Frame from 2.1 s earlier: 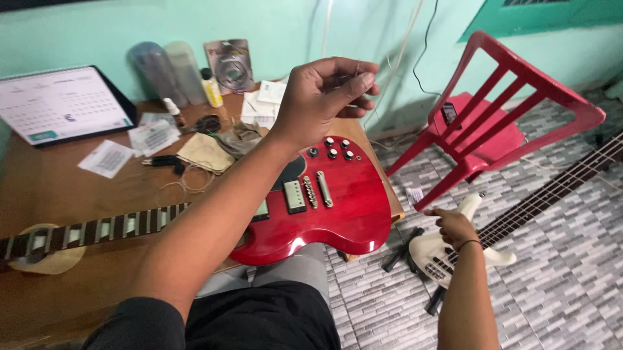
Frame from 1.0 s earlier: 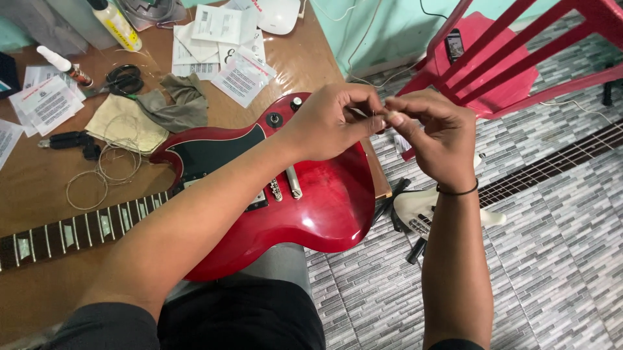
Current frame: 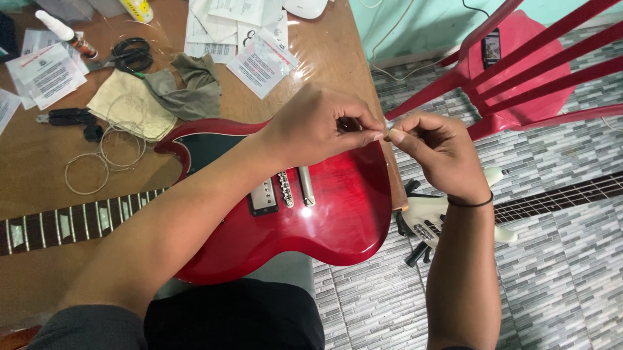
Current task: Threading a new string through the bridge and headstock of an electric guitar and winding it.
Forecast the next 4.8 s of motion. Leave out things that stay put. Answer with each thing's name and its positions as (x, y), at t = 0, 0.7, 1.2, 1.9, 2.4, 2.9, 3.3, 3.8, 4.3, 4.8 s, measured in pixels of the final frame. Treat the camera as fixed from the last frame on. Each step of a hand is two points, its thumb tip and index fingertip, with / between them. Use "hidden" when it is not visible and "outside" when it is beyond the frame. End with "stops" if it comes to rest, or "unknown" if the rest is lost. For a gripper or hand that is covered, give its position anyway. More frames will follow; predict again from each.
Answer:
thin uncoiled guitar string: (386, 133) (349, 135) (235, 149) outside outside outside outside stops
coiled guitar string: (123, 146) (123, 146) (123, 146) (123, 146) (123, 146) (123, 146) (122, 147) (13, 149) stops
left hand: (381, 131)/(381, 131) (338, 137)/(332, 135) (136, 124)/(153, 129) outside outside outside outside outside outside outside
right hand: (388, 129)/(391, 137) (356, 146)/(355, 146) (287, 137)/(281, 149) (85, 188)/(93, 180) (135, 128)/(138, 120) (106, 103)/(109, 98) (81, 90)/(82, 86) (63, 133)/(56, 115) (114, 107)/(113, 101) (103, 148)/(102, 138)

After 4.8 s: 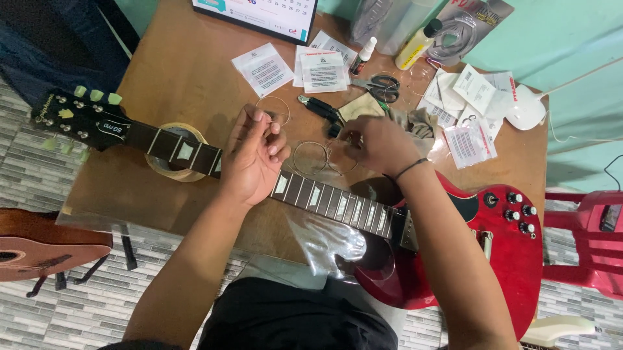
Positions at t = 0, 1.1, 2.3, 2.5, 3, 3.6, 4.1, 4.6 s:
thin uncoiled guitar string: (267, 117) outside outside outside outside outside outside outside
left hand: (261, 115)/(262, 120) outside outside outside outside outside outside/(606, 348) outside
right hand: (347, 149)/(344, 140) outside/(604, 297) outside/(614, 340) outside outside outside outside outside

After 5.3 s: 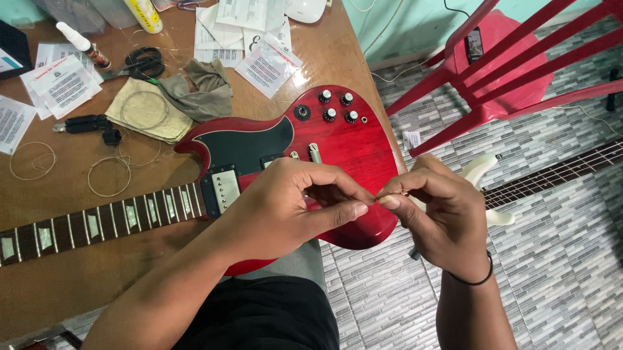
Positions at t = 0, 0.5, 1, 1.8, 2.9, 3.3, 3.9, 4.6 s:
thin uncoiled guitar string: (377, 200) (355, 181) (345, 173) (334, 157) (310, 154) stops
left hand: (365, 211)/(374, 205) (351, 191)/(351, 192) (344, 171)/(345, 171) (302, 134)/(300, 125) (283, 146)/(283, 148) stops
right hand: (386, 197)/(386, 196) (363, 185)/(366, 171) (348, 178)/(347, 163) (346, 160)/(351, 161) (324, 162)/(326, 158) (329, 159)/(332, 157) stops

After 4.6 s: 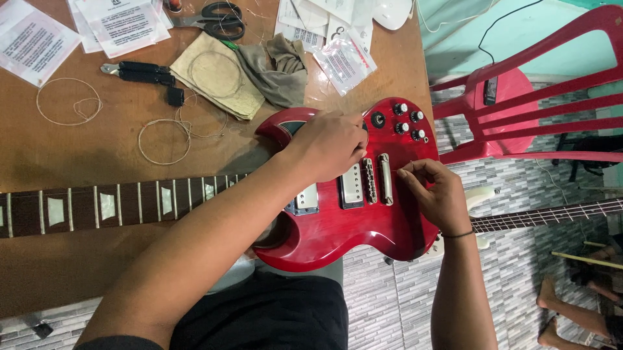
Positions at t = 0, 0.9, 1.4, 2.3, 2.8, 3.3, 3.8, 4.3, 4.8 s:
left hand: (362, 151)/(355, 153) (361, 153)/(356, 154) (381, 170)/(376, 168) (382, 169)/(371, 173) (386, 170)/(378, 175) (380, 167)/(376, 170) (386, 162)/(378, 168) (384, 169)/(376, 171) (377, 169)/(369, 174)

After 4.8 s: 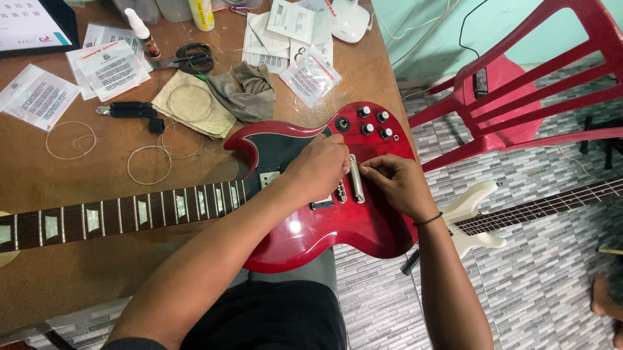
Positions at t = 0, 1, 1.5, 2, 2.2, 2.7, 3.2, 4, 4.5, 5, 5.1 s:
thin uncoiled guitar string: (355, 165) (283, 165) (147, 191) (54, 238) outside outside outside outside outside outside outside
left hand: (344, 169)/(337, 175) (157, 138)/(157, 130) unknown
right hand: (361, 171)/(359, 167) (367, 178)/(365, 175) (365, 177)/(361, 171) (233, 201)/(230, 189) (82, 225)/(92, 219) outside outside outside outside outside outside

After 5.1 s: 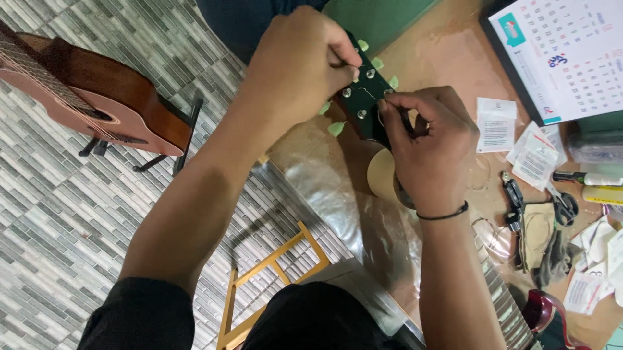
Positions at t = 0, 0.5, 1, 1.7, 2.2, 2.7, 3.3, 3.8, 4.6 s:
thin uncoiled guitar string: (374, 88) (376, 91) (371, 96) (382, 78) (379, 81) (368, 84) (380, 93) stops
left hand: (360, 66)/(357, 67) (359, 66)/(356, 76) (365, 77)/(365, 79) (381, 63)/(363, 85) (361, 72)/(327, 68) (366, 66)/(330, 70) (362, 54)/(344, 86) (379, 89)/(361, 87) (371, 85)/(361, 93)
right hand: (391, 102)/(388, 101) (392, 97)/(393, 98) (372, 101)/(382, 91) (384, 86)/(386, 89) (382, 89)/(386, 89) (374, 89)/(376, 87) (389, 92)/(386, 94) (383, 98)/(387, 97) (384, 100)/(381, 95)

